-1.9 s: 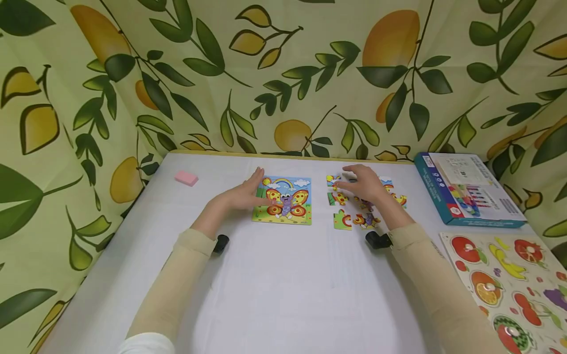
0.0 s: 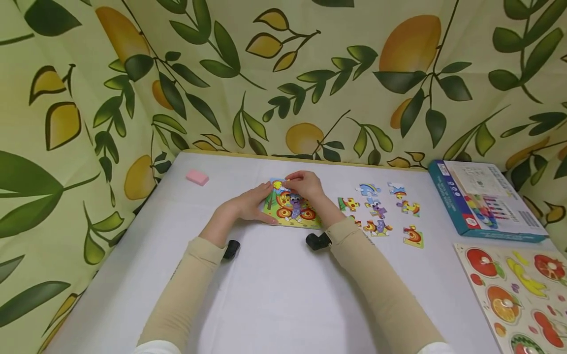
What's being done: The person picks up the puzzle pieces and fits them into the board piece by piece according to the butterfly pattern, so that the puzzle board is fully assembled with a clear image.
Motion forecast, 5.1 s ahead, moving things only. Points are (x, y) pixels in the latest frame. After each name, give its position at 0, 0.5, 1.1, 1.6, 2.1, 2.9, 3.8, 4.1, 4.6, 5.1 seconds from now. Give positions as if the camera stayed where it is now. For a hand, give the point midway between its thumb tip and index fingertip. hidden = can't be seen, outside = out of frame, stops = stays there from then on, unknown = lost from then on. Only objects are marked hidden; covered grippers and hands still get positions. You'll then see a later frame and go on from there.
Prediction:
right hand: (288, 181) (285, 182) (285, 183) (286, 183) (284, 186) (284, 187) (315, 173) (363, 174) (374, 189) (376, 184)

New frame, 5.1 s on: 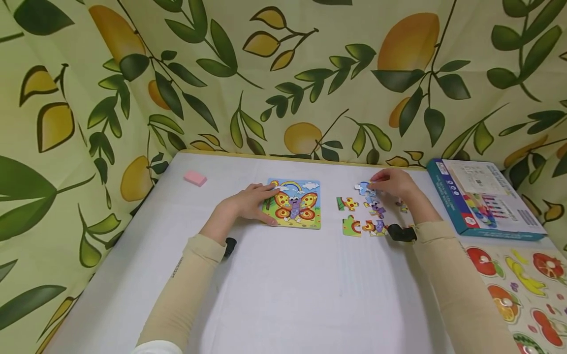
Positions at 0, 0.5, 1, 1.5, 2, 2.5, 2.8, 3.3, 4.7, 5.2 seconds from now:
blue rainbow puzzle piece: (366, 189) (320, 180) (292, 189) stops
right hand: (374, 183) (329, 174) (301, 181) (298, 181) (298, 181) (303, 181) stops

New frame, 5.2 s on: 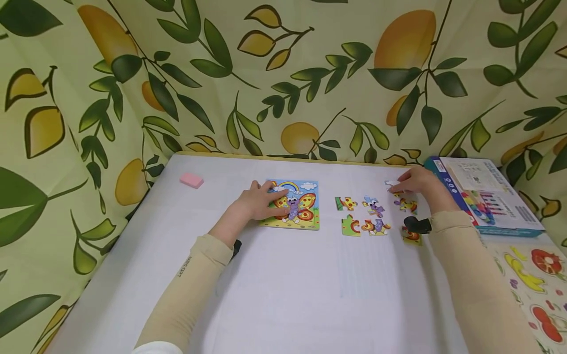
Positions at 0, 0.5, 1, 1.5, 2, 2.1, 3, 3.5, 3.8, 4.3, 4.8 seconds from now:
cloud corner puzzle piece: (393, 187) (365, 174) (307, 189) stops
left hand: (290, 202) (291, 201) (291, 200) (297, 199) (305, 205) (305, 205) (304, 205) (304, 205) (304, 205) (302, 202) (274, 208)
right hand: (402, 186) (370, 166) (315, 182) (314, 184) stops

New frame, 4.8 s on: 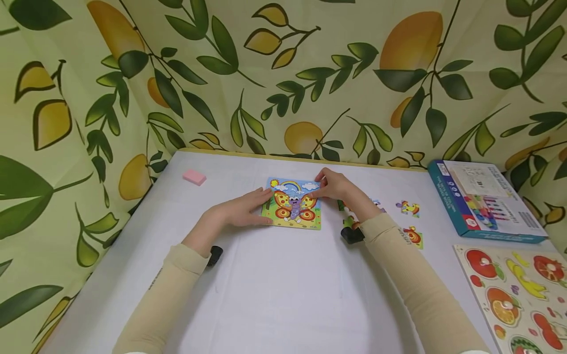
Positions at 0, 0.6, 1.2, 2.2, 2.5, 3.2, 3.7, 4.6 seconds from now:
green-edged wing puzzle piece: (342, 206) (342, 206) (348, 203) (281, 198) (278, 197) stops
right hand: (317, 188) (340, 188) (354, 205) (290, 194) (286, 195) stops

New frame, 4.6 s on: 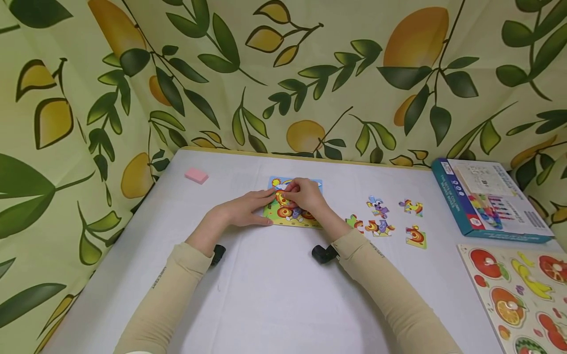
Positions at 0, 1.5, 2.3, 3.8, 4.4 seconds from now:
purple butterfly face puzzle piece: (377, 206) (377, 206) (365, 194) (297, 201) (297, 202)
right hand: (287, 194) (363, 194) (367, 188) (302, 196) (302, 197)

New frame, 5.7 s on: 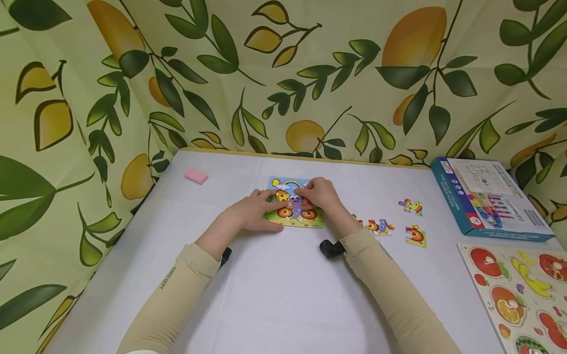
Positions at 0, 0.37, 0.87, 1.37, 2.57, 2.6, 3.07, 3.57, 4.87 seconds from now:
yellow wing puzzle piece: (412, 206) (412, 206) (412, 206) (412, 206) (412, 206) (412, 206) (414, 207) (396, 187) (313, 199)

